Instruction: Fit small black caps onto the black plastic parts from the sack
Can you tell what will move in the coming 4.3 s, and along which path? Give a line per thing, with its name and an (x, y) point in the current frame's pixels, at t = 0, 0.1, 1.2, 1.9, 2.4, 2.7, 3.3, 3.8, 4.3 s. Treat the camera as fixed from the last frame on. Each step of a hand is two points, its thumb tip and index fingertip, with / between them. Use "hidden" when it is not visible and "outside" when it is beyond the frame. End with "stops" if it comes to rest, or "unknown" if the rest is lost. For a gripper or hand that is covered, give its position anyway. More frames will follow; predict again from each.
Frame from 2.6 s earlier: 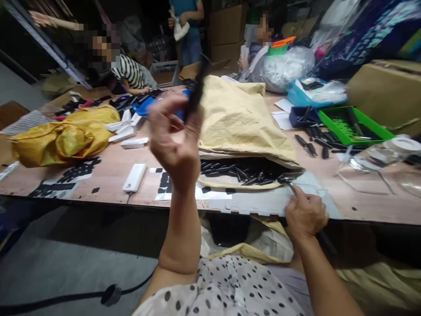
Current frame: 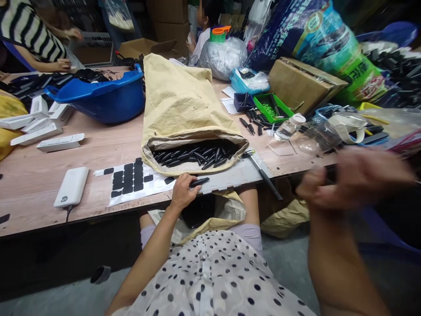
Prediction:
small hammer with black handle: (262, 174) (262, 174) (263, 177) (260, 174) (261, 175) (263, 172) (212, 190) (230, 181) (258, 170)
black plastic pen-shaped part: (199, 182) (199, 180) (209, 178) hidden hidden hidden hidden hidden hidden
left hand: (197, 185)/(197, 180) (197, 186)/(197, 179) (203, 181)/(204, 177) (199, 164)/(204, 162) (197, 179)/(198, 176) (199, 183)/(199, 179) (200, 182)/(201, 179) (200, 182)/(201, 178) (201, 187)/(202, 184)
right hand: (293, 162)/(303, 149) (271, 162)/(276, 152) (249, 164)/(248, 161) (247, 164)/(246, 160) (249, 162)/(251, 157) (256, 165)/(254, 161) (209, 183)/(202, 178) (226, 176)/(221, 170) (252, 160)/(251, 155)

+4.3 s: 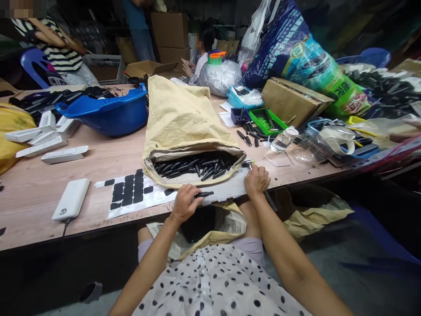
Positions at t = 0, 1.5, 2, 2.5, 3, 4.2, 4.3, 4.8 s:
small hammer with black handle: (258, 181) (258, 181) (227, 197) (217, 203) (256, 180) stops
black plastic pen-shaped part: hidden hidden hidden hidden hidden (175, 173) (175, 172) (197, 191)
left hand: (202, 199)/(202, 196) (199, 194)/(199, 190) (200, 195)/(201, 190) (200, 194)/(201, 191) (200, 195)/(200, 190) (173, 174)/(174, 172) (173, 175)/(173, 172) (198, 193)/(198, 191)
right hand: (251, 171)/(250, 166) (249, 175)/(252, 170) (228, 194)/(224, 189) (216, 203)/(208, 192) (252, 179)/(251, 170) (253, 170)/(252, 167) stops

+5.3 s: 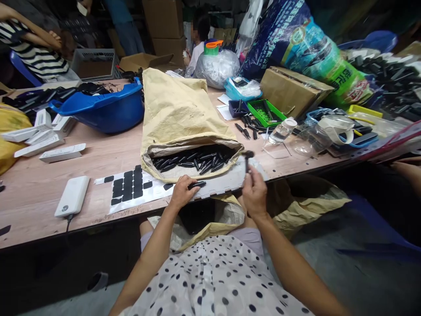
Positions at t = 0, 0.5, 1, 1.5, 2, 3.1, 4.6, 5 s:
small hammer with black handle: (249, 174) (212, 197) (218, 192) (256, 173) (255, 173) (254, 173) (213, 194) (238, 178)
black plastic pen-shaped part: (196, 184) (196, 183) (197, 184) (196, 184) (205, 217) hidden hidden hidden
left hand: (196, 187)/(198, 183) (197, 187)/(199, 184) (197, 186)/(198, 183) (198, 185)/(196, 183) (206, 218)/(205, 218) (195, 185)/(196, 182) stops
right hand: (247, 174)/(244, 165) (210, 196)/(202, 186) (219, 191)/(213, 181) (254, 170)/(253, 164) (251, 168)/(251, 163) (250, 168)/(250, 164) (211, 194)/(204, 183) (237, 178)/(234, 168)

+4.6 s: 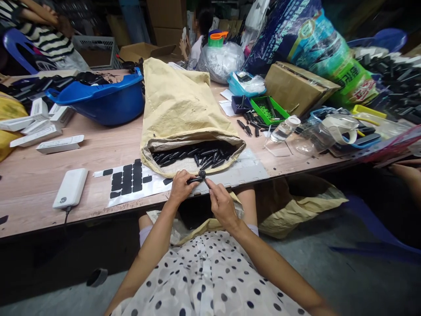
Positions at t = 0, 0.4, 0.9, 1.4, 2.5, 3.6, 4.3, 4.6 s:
small hammer with black handle: (212, 190) (238, 175) (255, 172) (253, 173) (253, 172) (207, 188) (206, 193) (209, 190)
left hand: (196, 182)/(196, 179) (196, 183)/(195, 179) (196, 182)/(195, 180) (205, 214)/(206, 210) (193, 183)/(194, 178) (193, 183)/(191, 171) (192, 183)/(194, 179) (193, 183)/(194, 179)
right hand: (211, 190)/(203, 180) (237, 175)/(234, 165) (251, 168)/(250, 160) (249, 167)/(248, 159) (249, 166)/(249, 159) (204, 188)/(198, 177) (204, 191)/(197, 181) (208, 190)/(201, 180)

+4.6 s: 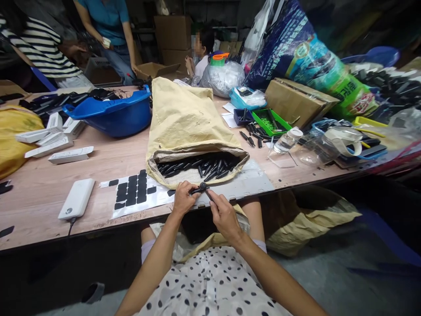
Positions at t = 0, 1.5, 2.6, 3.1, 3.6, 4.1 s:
small hammer with black handle: (214, 202) (257, 179) (257, 179) (256, 179) (261, 177) (218, 202)
left hand: (197, 193)/(198, 190) (208, 228)/(211, 226) (198, 170)/(194, 172) (197, 192)/(198, 189) (200, 194)/(200, 189) (200, 194)/(201, 190)
right hand: (212, 201)/(205, 190) (253, 173)/(255, 167) (253, 173)/(254, 166) (253, 173)/(253, 166) (260, 175)/(261, 166) (216, 201)/(210, 189)

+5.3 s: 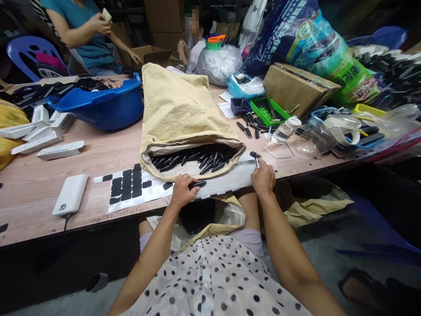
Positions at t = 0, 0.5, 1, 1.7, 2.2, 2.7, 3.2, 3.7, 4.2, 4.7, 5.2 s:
small hammer with black handle: (261, 173) (249, 173) (249, 173) (247, 173) (247, 173) (253, 177) (215, 194) (215, 195) (259, 173) stops
black plastic pen-shaped part: (197, 183) (197, 184) (201, 198) hidden hidden hidden hidden hidden hidden hidden hidden
black plastic pen-shaped part: hidden hidden hidden hidden (192, 182) (194, 184) (196, 183) (195, 183) (196, 184) (203, 206) hidden
left hand: (196, 188)/(198, 183) (196, 187)/(198, 183) (198, 199)/(200, 200) (186, 159)/(183, 156) (191, 183)/(192, 179) (195, 186)/(195, 182) (196, 186)/(198, 181) (196, 186)/(198, 181) (196, 188)/(197, 182) (202, 206)/(202, 203) (184, 175)/(184, 171)
right hand: (256, 169)/(255, 160) (249, 162)/(249, 158) (250, 162)/(250, 156) (249, 162)/(249, 156) (249, 162)/(249, 156) (254, 164)/(250, 164) (213, 192)/(204, 182) (214, 191)/(204, 182) (254, 169)/(252, 160) (251, 163)/(249, 157) (250, 163)/(248, 156)

